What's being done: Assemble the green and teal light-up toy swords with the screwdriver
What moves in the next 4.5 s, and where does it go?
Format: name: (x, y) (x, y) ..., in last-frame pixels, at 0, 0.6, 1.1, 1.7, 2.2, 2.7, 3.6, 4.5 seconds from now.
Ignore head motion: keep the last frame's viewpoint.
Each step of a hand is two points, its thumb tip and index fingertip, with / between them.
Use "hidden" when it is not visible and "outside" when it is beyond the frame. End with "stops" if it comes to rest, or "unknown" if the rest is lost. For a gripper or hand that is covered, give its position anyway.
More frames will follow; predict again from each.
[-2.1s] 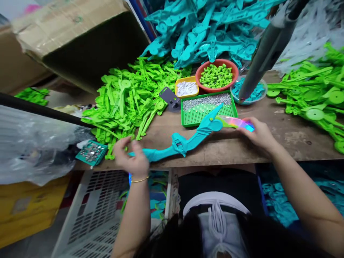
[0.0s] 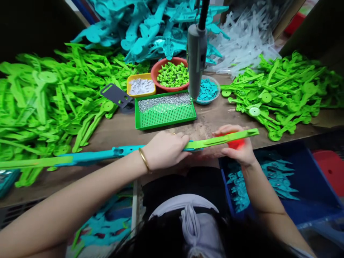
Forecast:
green and teal light-up toy sword: (121, 151) (128, 148) (183, 137) (207, 140) (210, 135) (203, 133) (200, 134) (99, 179)
left hand: (188, 153)/(181, 146) (217, 149)/(213, 144) (24, 163)/outside (126, 173)/(119, 165) (141, 160)/(134, 154) (109, 168)/(101, 160) (97, 171)/(90, 163) (94, 190)/(76, 169)
right hand: (217, 150)/(218, 136) (214, 147)/(216, 145) unknown

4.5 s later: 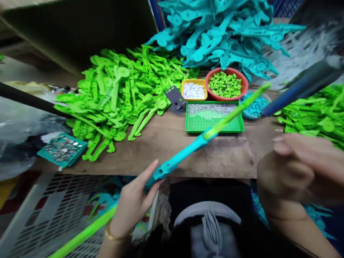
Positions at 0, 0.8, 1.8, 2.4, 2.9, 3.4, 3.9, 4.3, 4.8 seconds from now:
green and teal light-up toy sword: (161, 171) (144, 167) (162, 155) (169, 156) (170, 157) outside (111, 206) stops
green perforated tray of screws: (214, 118) (214, 118) (214, 118) (214, 118) (214, 118) (214, 118) (214, 118) (214, 118) (213, 132)
left hand: (160, 181)/(157, 161) (125, 191)/(113, 177) (151, 170)/(141, 158) (151, 179)/(142, 164) (151, 188)/(141, 170) outside unknown
right hand: (258, 159)/(238, 136) (190, 90)/(194, 91) (156, 135)/(160, 135) (156, 152)/(160, 148) (157, 156)/(163, 151) (162, 175)/(162, 161) (184, 176)/(185, 170) (223, 142)/(223, 137) (240, 143)/(241, 144)

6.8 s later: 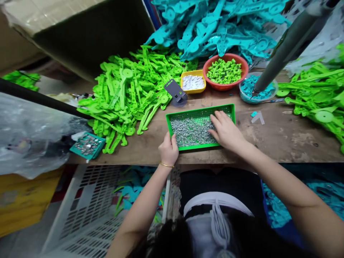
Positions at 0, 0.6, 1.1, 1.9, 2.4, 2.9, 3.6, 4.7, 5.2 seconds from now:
green perforated tray of screws: (201, 128) (204, 125) (204, 126) (202, 129) (211, 169) (212, 138) (213, 107) (216, 107) (216, 107)
left hand: (173, 136)/(173, 131) (175, 132)/(176, 128) (175, 131)/(175, 128) (173, 130)/(176, 129) (197, 133)/(200, 132) (180, 114)/(182, 114) (171, 137)/(174, 136) unknown
right hand: (208, 131)/(207, 120) (183, 142)/(176, 131) (187, 136)/(181, 125) (231, 127)/(226, 118) (227, 151)/(224, 152) unknown

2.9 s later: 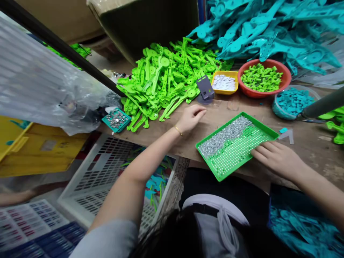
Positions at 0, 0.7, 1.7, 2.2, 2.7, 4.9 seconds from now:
green perforated tray of screws: (233, 144) (240, 113) (244, 112) stops
teal sword shell with wires: hidden hidden hidden (335, 246) outside (206, 125)
left hand: (207, 111)/(208, 112) (192, 131)/(194, 131) unknown

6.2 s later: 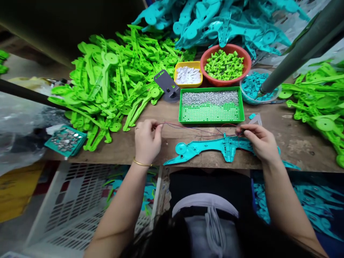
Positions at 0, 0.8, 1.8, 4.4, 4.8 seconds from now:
left hand: (161, 126)/(159, 127) (176, 134)/(174, 134) (179, 142)/(177, 140) (213, 156)/(217, 149) (269, 190)/(277, 189)
right hand: (244, 132)/(241, 127) (253, 132)/(252, 127) (257, 138)/(254, 135) unknown

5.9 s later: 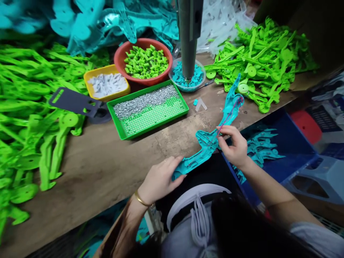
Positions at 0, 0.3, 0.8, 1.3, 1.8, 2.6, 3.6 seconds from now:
teal sword shell with wires: (207, 143) (201, 144) (200, 146) (179, 146) (172, 148) (174, 147) (169, 149)
left hand: (183, 174)/(184, 159) (175, 175)/(176, 160) (173, 177)/(174, 162) (151, 173)/(152, 157) (201, 151)/(198, 147) (155, 147)/(157, 151) (39, 182)/(50, 180)
right hand: (220, 137)/(218, 132) (219, 137)/(219, 133) (239, 107)/(237, 107) (227, 113)/(228, 107) (198, 132)/(198, 126) (223, 107)/(222, 110) (160, 168)/(158, 164)

